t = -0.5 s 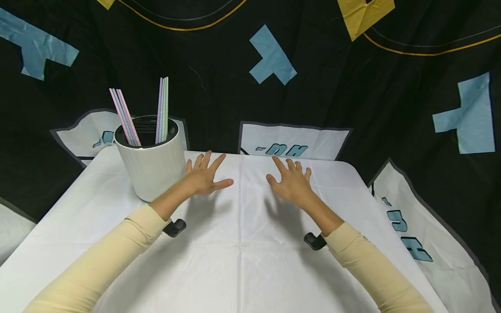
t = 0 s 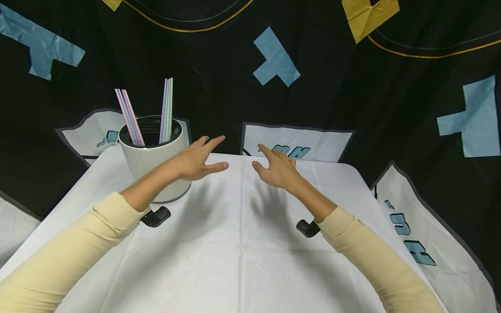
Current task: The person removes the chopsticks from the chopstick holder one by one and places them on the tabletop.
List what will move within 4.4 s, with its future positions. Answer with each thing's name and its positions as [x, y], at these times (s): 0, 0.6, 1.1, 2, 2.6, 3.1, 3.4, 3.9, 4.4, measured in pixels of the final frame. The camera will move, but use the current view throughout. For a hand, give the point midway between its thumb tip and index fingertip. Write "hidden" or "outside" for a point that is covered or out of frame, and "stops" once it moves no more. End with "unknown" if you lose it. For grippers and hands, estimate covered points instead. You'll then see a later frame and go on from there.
white ribbed chopstick holder: [156, 160] [156, 160] [156, 160] [155, 161] [155, 161] [156, 161] [162, 162] [187, 166] [222, 170]
pale green chopstick: [171, 111] [171, 111] [171, 111] [171, 111] [171, 111] [172, 111] [178, 112] [207, 117] [247, 123]
pale green chopstick: [168, 111] [168, 111] [168, 111] [168, 111] [168, 111] [170, 111] [176, 112] [204, 117] [245, 123]
light blue chopstick: [166, 111] [166, 111] [166, 111] [166, 111] [166, 111] [167, 111] [174, 112] [202, 117] [242, 123]
lavender chopstick: [164, 111] [164, 111] [164, 111] [164, 111] [164, 111] [164, 112] [171, 113] [200, 117] [240, 123]
left hand: [226, 151] [174, 116] [122, 108] [123, 122] [126, 126] [128, 128] [135, 128] [162, 132] [200, 137]
right hand: [257, 153] [215, 128] [191, 119] [180, 127] [180, 131] [181, 133] [188, 134] [212, 138] [248, 142]

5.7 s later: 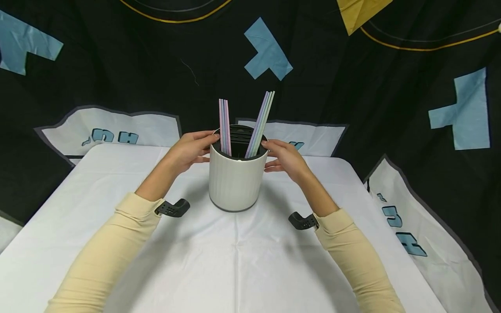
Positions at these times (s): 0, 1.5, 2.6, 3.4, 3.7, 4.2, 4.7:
pale green chopstick: [265, 123] [263, 123] [266, 117] [295, 101] [304, 116] [321, 143] [328, 165]
right hand: [265, 142] [264, 133] [265, 124] [299, 95] [308, 109] [324, 133] [328, 155]

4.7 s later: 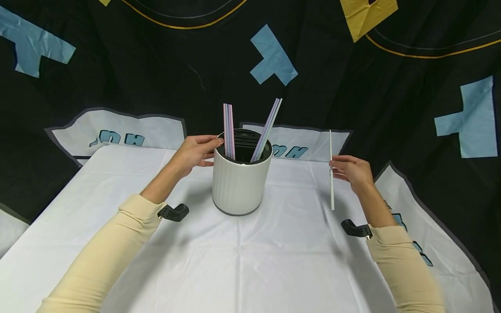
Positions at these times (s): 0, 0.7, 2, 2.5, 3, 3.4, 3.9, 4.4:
pale green chopstick: [332, 170] [334, 196] [334, 203] stops
right hand: [333, 160] [333, 186] [334, 193] [335, 193] [334, 189] [327, 168] [305, 146] [280, 135]

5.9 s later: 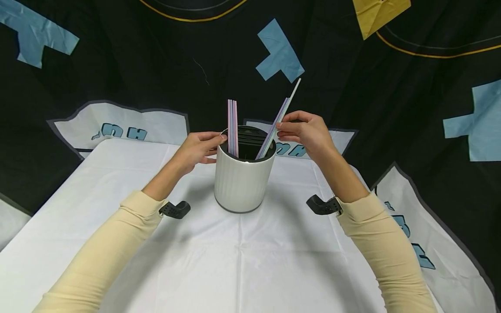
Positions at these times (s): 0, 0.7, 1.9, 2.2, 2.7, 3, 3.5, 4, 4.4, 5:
pale green chopstick: [281, 116] [315, 102] [336, 166] [335, 178] [333, 192] [334, 196] [334, 201] stops
right hand: [280, 123] [321, 94] [338, 156] [335, 170] [333, 183] [332, 187] [331, 190] [331, 193] [331, 183] [304, 145]

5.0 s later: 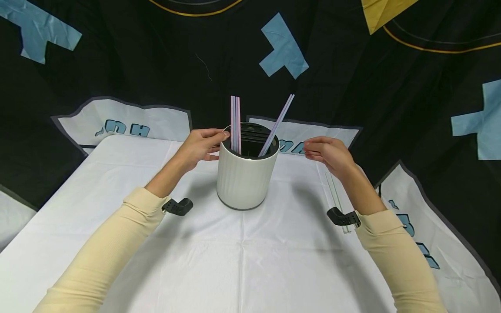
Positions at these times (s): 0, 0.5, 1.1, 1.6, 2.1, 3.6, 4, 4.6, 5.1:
light blue chopstick: [278, 125] [278, 125] [278, 125] [282, 120] [296, 115] [340, 153] [338, 172] [334, 191] [331, 199]
right hand: [308, 142] [281, 133] [275, 136] [281, 127] [299, 114] [345, 142] [337, 162] [334, 180] [331, 186]

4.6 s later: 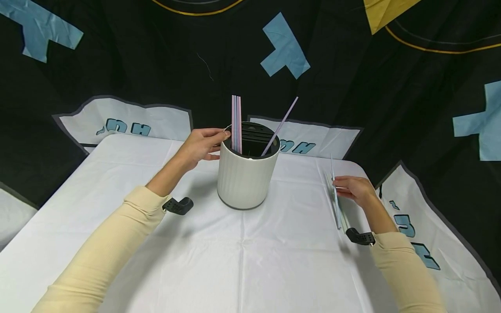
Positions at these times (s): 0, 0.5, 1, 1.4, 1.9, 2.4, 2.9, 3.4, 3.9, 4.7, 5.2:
light blue chopstick: [335, 191] [332, 199] stops
lavender chopstick: [280, 126] [280, 126] [280, 126] [280, 126] [280, 126] [280, 126] [280, 126] [279, 126] [284, 123] [318, 110] [330, 132]
right hand: [335, 180] [332, 186] [332, 189] [333, 190] [330, 175] [310, 146] [282, 132] [276, 133] [284, 125] [329, 100] [335, 118]

